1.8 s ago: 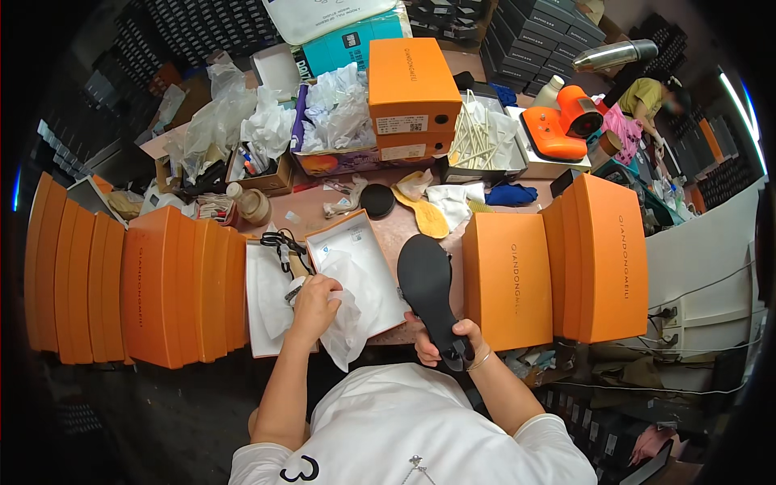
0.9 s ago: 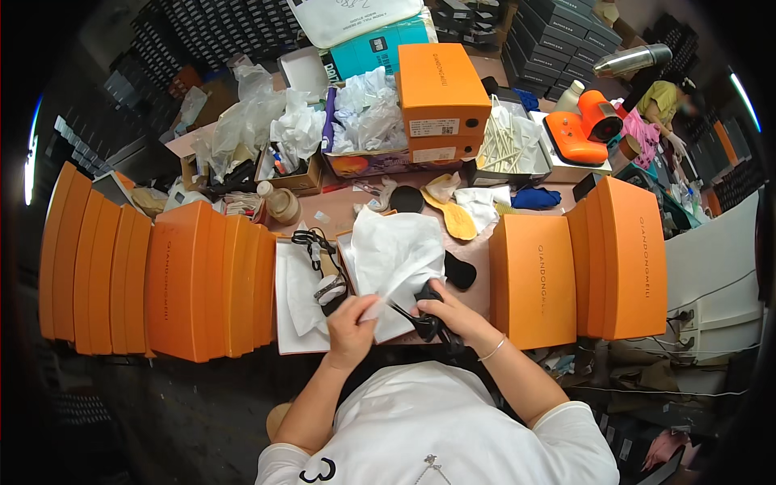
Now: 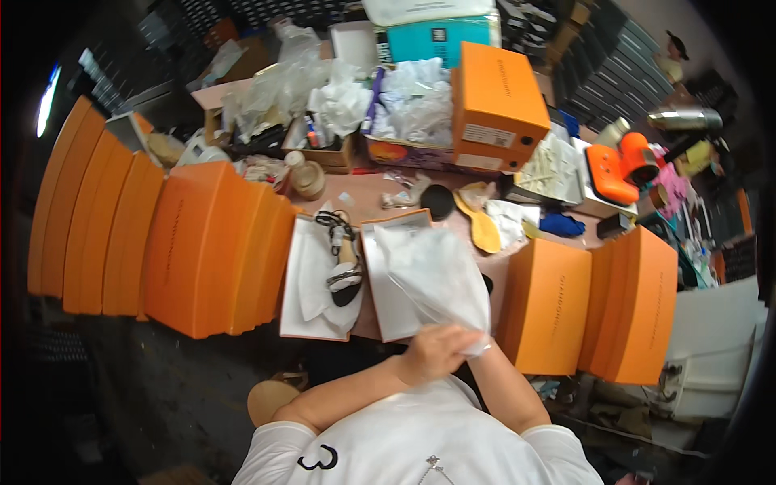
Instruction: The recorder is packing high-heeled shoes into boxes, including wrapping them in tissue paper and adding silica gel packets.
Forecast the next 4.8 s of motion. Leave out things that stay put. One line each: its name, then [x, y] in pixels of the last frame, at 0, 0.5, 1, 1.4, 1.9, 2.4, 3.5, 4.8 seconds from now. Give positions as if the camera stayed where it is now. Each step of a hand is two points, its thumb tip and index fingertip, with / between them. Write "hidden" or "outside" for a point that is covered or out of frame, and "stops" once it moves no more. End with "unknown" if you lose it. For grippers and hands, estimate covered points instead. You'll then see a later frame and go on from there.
black high-heeled sandal: [468, 257] [476, 228] [472, 219] stops
white shoe wrapping bag: [439, 279] [484, 232] stops
black high-heeled sandal: [343, 258] [344, 260] [366, 332] [383, 324] [401, 350] [421, 319] [391, 362] [390, 346]
white shoe wrapping bag: [318, 285] [318, 285] [318, 285] [318, 285] [318, 285] [318, 285] [318, 285] [327, 312]
left hand: [466, 350]/[479, 334] [352, 258]/[343, 254] [377, 333]/[386, 325] [393, 323]/[399, 318] [402, 337]/[410, 330] [420, 311]/[417, 294] [399, 344]/[406, 345] [301, 304]/[304, 295]
right hand: [457, 284]/[439, 275] [471, 261]/[484, 235] [391, 344]/[352, 306] [420, 317]/[416, 294] [420, 362]/[414, 351] [450, 335]/[453, 322] [413, 372]/[393, 336] [412, 361]/[388, 328]

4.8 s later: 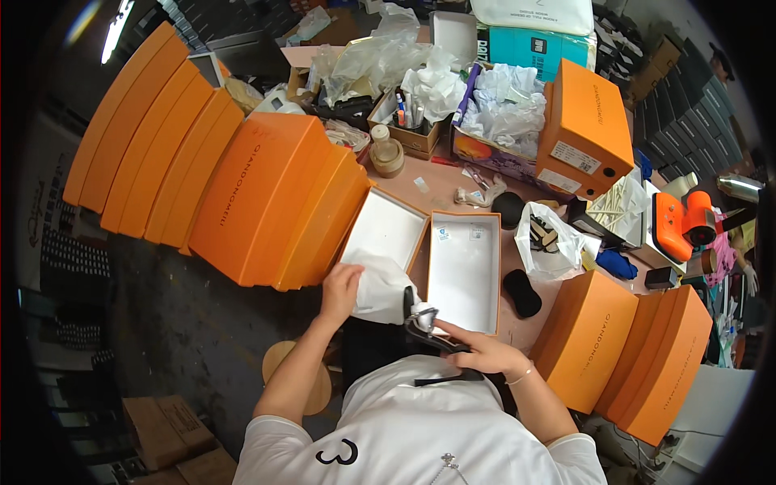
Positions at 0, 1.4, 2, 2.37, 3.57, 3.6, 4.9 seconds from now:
white shoe wrapping bag: [552, 244] [552, 244] [548, 254] [542, 278] [558, 240] stops
black high-heeled sandal: [434, 337] [456, 284] [456, 284] [456, 284] [453, 274] [453, 273] [445, 318]
white shoe wrapping bag: [380, 289] [435, 352] [387, 325] [392, 291] [411, 224] [414, 226] [425, 254]
left hand: [356, 275]/[360, 266] [417, 357]/[422, 328] [381, 359]/[367, 314] [362, 285]/[371, 258] [376, 222]/[377, 211] [380, 220]/[381, 210] [426, 298]/[433, 286]
right hand: [451, 358]/[436, 319] [460, 376]/[498, 332] [570, 259]/[567, 252] [563, 316]/[561, 312] [441, 312]/[450, 278] [442, 310]/[449, 279] [458, 299]/[449, 282]

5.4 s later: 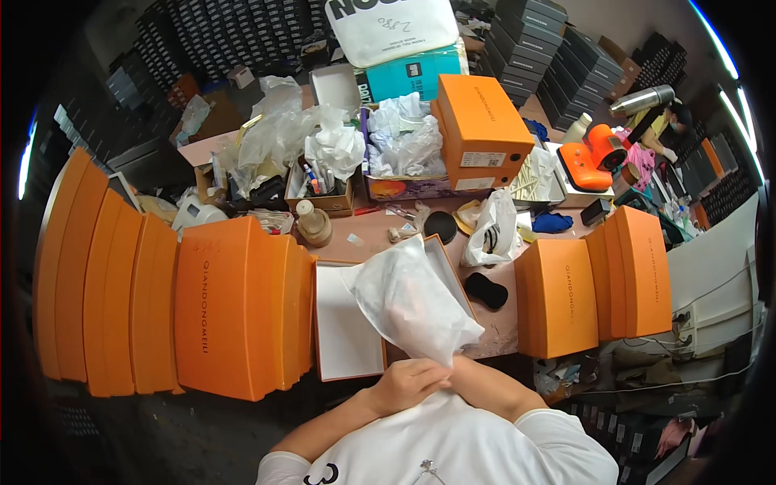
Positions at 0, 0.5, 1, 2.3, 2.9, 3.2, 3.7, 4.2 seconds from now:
white shoe wrapping bag: [492, 230] [492, 230] [492, 230] [413, 292] [418, 290] [425, 295] hidden hidden
black high-heeled sandal: [412, 303] [337, 294] [429, 311] hidden hidden hidden hidden hidden
white shoe wrapping bag: [412, 301] [346, 298] [428, 310] hidden hidden hidden hidden hidden
orange shoebox lid: [348, 321] [348, 321] [348, 321] [348, 321] [348, 321] [347, 318] [428, 281] [416, 299]
left hand: [444, 385]/[448, 369] [353, 321]/[340, 303] [418, 332]/[416, 323] [423, 298]/[400, 274] [440, 297]/[436, 288] [335, 370]/[314, 348] [375, 329]/[367, 315] [387, 318]/[391, 312]
right hand: [399, 313]/[394, 295] [437, 327]/[402, 327] [422, 329]/[422, 296] [443, 320]/[452, 288] [449, 305]/[443, 290] [330, 334]/[332, 318] [453, 282]/[453, 280] [445, 285]/[445, 290]

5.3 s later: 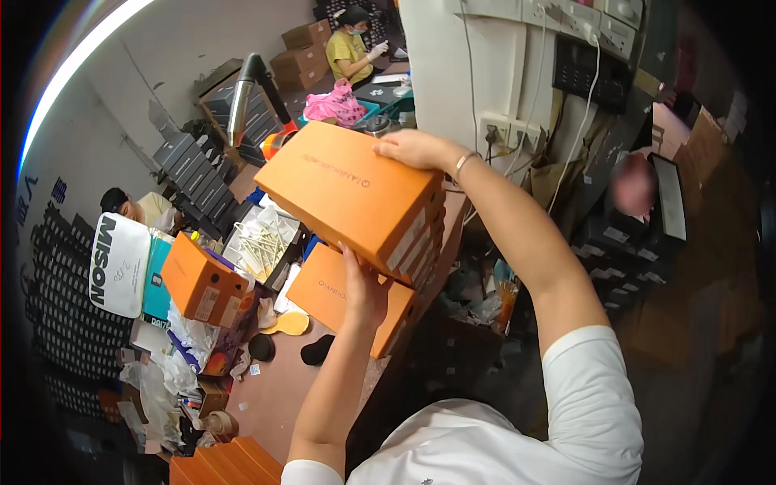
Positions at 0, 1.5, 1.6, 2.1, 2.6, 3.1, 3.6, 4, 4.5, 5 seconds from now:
orange shoebox base with white interior: [370, 224] [331, 206] stops
orange shoebox lid: hidden [259, 451] [285, 428] [296, 426] [289, 432] stops
yellow stained cleaning pad: [289, 324] [289, 324] [289, 324] [289, 324] [289, 324] [300, 320] [244, 374] [257, 432] [296, 438] [240, 416]
left hand: [343, 242]/[367, 235] [269, 475]/[251, 475] [293, 449]/[283, 452] [293, 446]/[297, 449] outside [227, 384]/[222, 368] unknown
right hand: [375, 151]/[381, 151] [293, 447]/[284, 427] [312, 424]/[307, 406] [319, 421]/[315, 411] [282, 323]/[280, 321] [287, 324]/[288, 318] [239, 371]/[240, 377] [252, 430]/[248, 425] [293, 441]/[274, 432] [235, 420]/[228, 417]

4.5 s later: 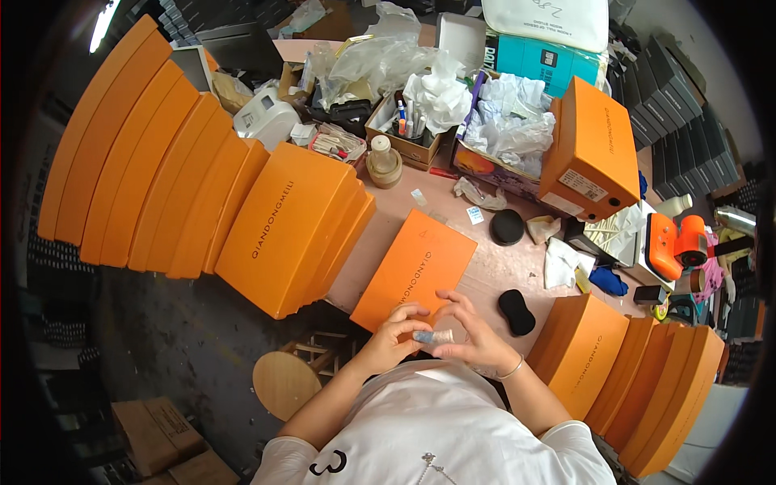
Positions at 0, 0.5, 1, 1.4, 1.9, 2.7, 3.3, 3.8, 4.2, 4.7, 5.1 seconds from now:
orange shoebox lid: [415, 274] [415, 274] [415, 274] [415, 274] [415, 274] [415, 274] [415, 274] [398, 285] [448, 291] [378, 263] [378, 263]
yellow stained cleaning pad: [433, 337] [434, 237] [386, 145] [459, 141] [397, 144] [434, 274] [435, 264] [478, 193] [489, 202] stops
clear plastic bottle with white cap: [383, 161] [383, 161] [384, 159] [418, 145] [385, 159] stops
left hand: [426, 343]/[429, 330] [421, 299]/[411, 276] [429, 305]/[424, 287] [429, 304]/[423, 285] [448, 327]/[445, 291] [410, 331]/[422, 308] [412, 330]/[422, 308] [371, 287]/[354, 265] [419, 287]/[411, 282] [396, 304]/[399, 283] [432, 329]/[437, 315]
right hand: [436, 346]/[434, 306] [429, 230]/[425, 209] [391, 167]/[380, 140] [449, 140]/[462, 124] [403, 162]/[397, 137] [442, 274]/[431, 267] [445, 266]/[436, 261] [470, 224]/[475, 207] [482, 308]/[476, 311] [433, 341]/[444, 328] [476, 292]/[485, 269]

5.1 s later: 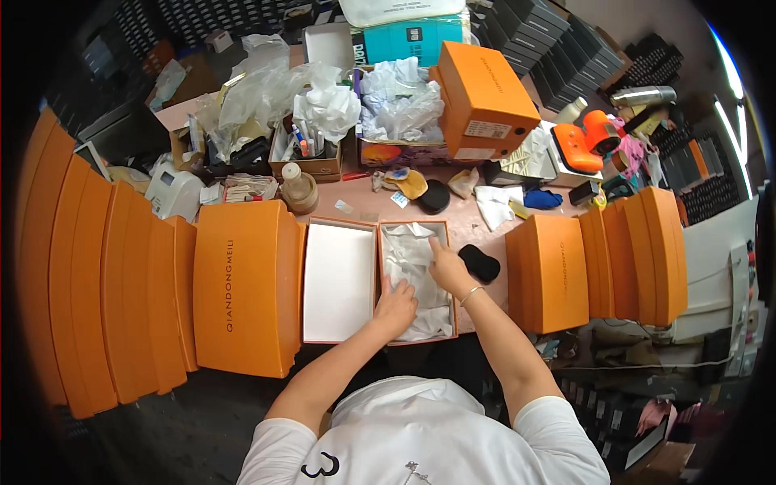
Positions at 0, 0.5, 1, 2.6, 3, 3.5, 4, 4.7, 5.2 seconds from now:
white shoe wrapping bag: [415, 267] [414, 230] [369, 291] [384, 233] stops
beige high-heeled shoe: hidden hidden [344, 241] [480, 252] stops
shoe wrapped in a white bag: hidden hidden [436, 314] [403, 295] [410, 289] [416, 312] [372, 286] [408, 313] [434, 308]
left hand: [414, 315]/[411, 302] [402, 285]/[415, 281] [363, 303]/[376, 289] [350, 278]/[336, 253] [388, 266]/[366, 245] [371, 273]/[375, 267] [318, 265]/[349, 255] [324, 281]/[327, 284] [383, 281]/[399, 273]
right hand: [433, 263]/[431, 241] [430, 271]/[435, 240] [405, 353]/[407, 344] [408, 309]/[410, 299] [404, 302]/[415, 272] [415, 323]/[393, 312] [440, 323]/[434, 302] [449, 305]/[435, 293] [478, 286]/[457, 278]

